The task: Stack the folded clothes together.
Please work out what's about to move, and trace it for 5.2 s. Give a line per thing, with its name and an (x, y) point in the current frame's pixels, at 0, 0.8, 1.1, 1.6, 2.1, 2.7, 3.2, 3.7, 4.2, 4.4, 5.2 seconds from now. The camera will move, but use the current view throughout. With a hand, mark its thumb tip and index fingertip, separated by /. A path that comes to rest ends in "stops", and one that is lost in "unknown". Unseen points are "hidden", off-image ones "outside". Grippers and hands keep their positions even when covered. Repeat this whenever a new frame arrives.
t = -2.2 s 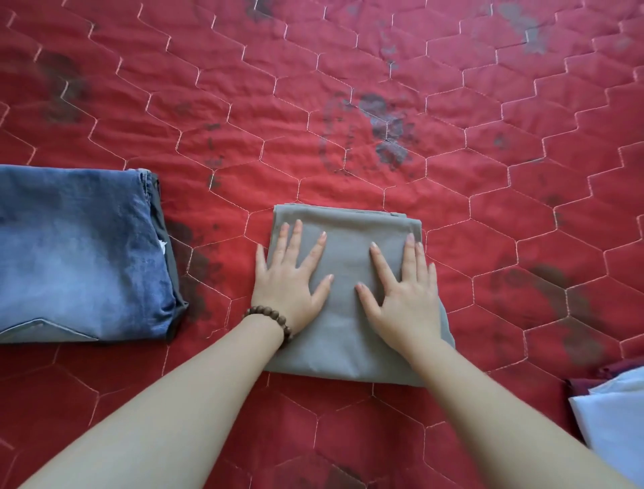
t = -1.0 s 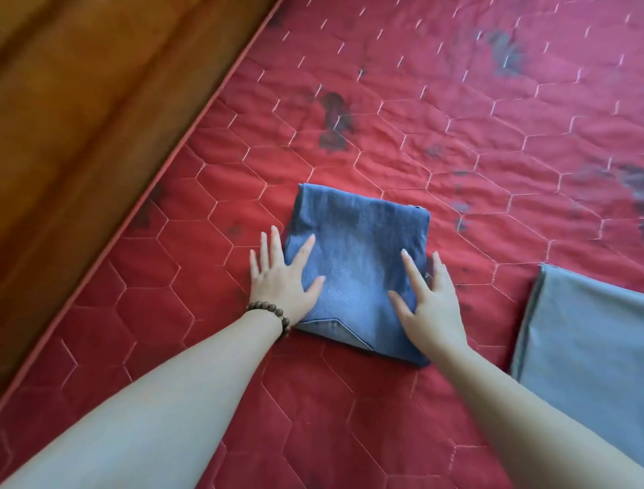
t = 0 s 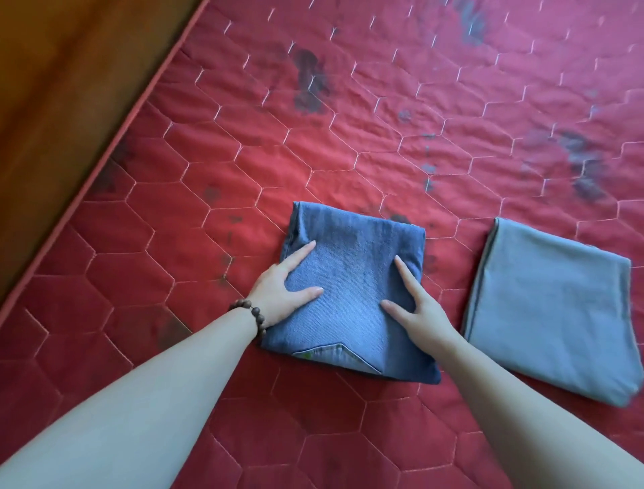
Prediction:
folded blue jeans: (352, 290) (613, 295) (579, 304) (585, 310) (557, 305) (575, 309) (569, 332) (593, 460) (597, 465) stops
left hand: (322, 290)/(315, 241) (581, 296)/(587, 233) (551, 298)/(555, 254) (583, 291)/(586, 253) (549, 286)/(560, 245) (566, 292)/(573, 240) (554, 334)/(554, 280) (585, 469)/(575, 403) outside outside outside
right hand: (379, 302)/(395, 255) outside (610, 315)/outside (615, 296)/(634, 264) (564, 287)/(583, 253) (587, 303)/(626, 261) (605, 361)/outside outside outside outside outside

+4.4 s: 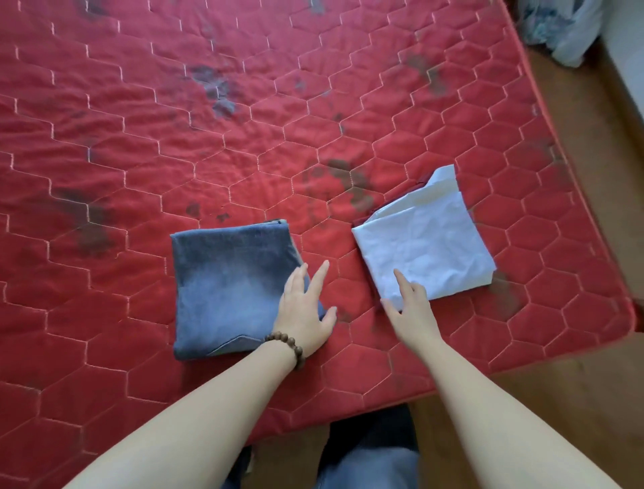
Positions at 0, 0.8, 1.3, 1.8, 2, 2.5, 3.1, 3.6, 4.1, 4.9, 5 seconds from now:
folded white and maroon clothes: (426, 242) (404, 256) (405, 261) (403, 256) (391, 236) (230, 180) (265, 304) (266, 304) (291, 305) (259, 287) (259, 290)
left hand: (335, 305)/(323, 259) (388, 260)/(371, 238) (392, 259)/(387, 242) (386, 262)/(371, 234) (365, 247)/(352, 212) (125, 207)/(106, 145) (200, 321)/(189, 282) (204, 317)/(198, 283) (224, 331)/(235, 315) (192, 299)/(193, 273) (196, 306)/(195, 282)
right hand: (383, 297)/(397, 267) (456, 236)/(462, 206) (450, 241)/(447, 212) (454, 235)/(448, 201) (450, 219)/(446, 175) (285, 174)/(276, 96) (301, 301)/(297, 259) (286, 291)/(295, 251) (305, 297)/(312, 257) (282, 273)/(279, 231) (282, 281)/(288, 239)

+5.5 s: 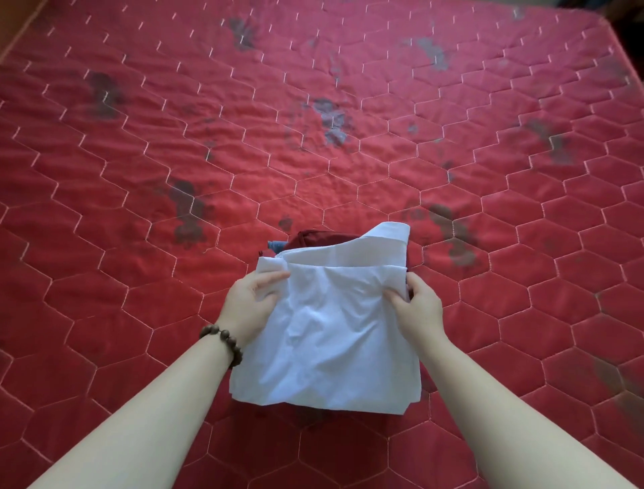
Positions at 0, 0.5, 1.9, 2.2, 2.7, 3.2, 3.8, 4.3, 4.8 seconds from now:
folded white and maroon clothes: (330, 325) (345, 313) (338, 341) (341, 341) (338, 332) (337, 323) (332, 320) (334, 316) (336, 307)
left hand: (273, 294)/(291, 272) (293, 278)/(297, 249) (277, 325)/(270, 289) (345, 287)/(339, 252) (331, 273)/(314, 268) (329, 301)/(327, 278) (319, 343)/(321, 309) (298, 381)/(290, 324) (279, 369)/(291, 315)
right hand: (388, 289)/(392, 292) (399, 290)/(403, 299) (388, 307)/(408, 302) (386, 278)/(394, 263) (389, 265)/(394, 253) (341, 306)/(342, 280) (328, 346)/(329, 315) (340, 388)/(358, 339) (391, 365)/(353, 325)

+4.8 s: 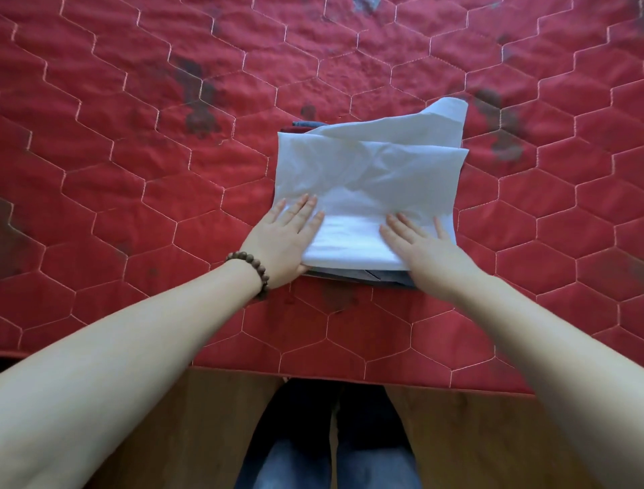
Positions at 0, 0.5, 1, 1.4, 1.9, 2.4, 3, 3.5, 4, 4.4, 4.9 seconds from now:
folded blue jeans: (357, 276) (357, 276) (357, 276) (357, 276) (357, 276) (357, 276) (309, 122) (262, 170) hidden hidden hidden
folded white and maroon clothes: (367, 197) (372, 191) (370, 197) (367, 198) (363, 204) (363, 205) (360, 204) (333, 241) (26, 309) outside outside
left hand: (307, 259)/(319, 205) (297, 235)/(320, 195) (331, 273)/(333, 203) (332, 271)/(322, 202) (346, 195)/(339, 148) (326, 197)/(302, 147) (324, 198)/(299, 149) (296, 242)/(262, 194) outside outside outside
right hand: (423, 255)/(385, 216) (414, 257)/(391, 223) (353, 284)/(359, 214) (373, 288)/(397, 217) (375, 197)/(391, 159) (395, 198)/(436, 159) (388, 199)/(432, 153) (363, 235)/(391, 178) (78, 263)/(53, 95) outside outside

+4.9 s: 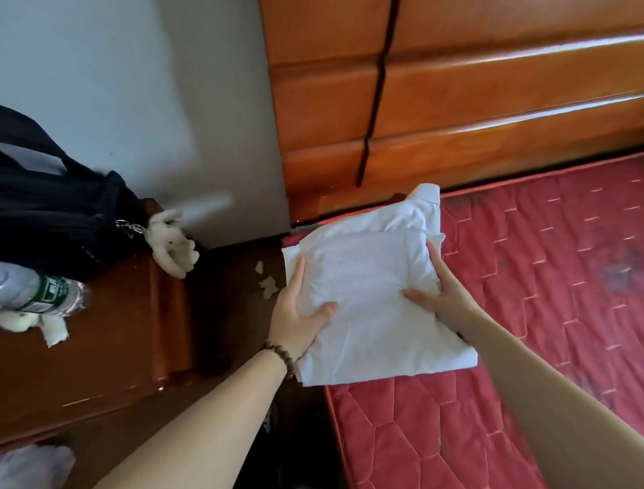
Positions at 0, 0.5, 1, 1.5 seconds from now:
folded white and maroon clothes: (370, 297) (365, 271) (369, 267) (369, 267)
left hand: (336, 299)/(301, 252) (343, 279)/(311, 247) (365, 267)/(349, 242) (379, 300)/(335, 260)
right hand: (402, 289)/(428, 237) (385, 252)/(403, 218) (351, 266)/(344, 240) (393, 279)/(395, 252)

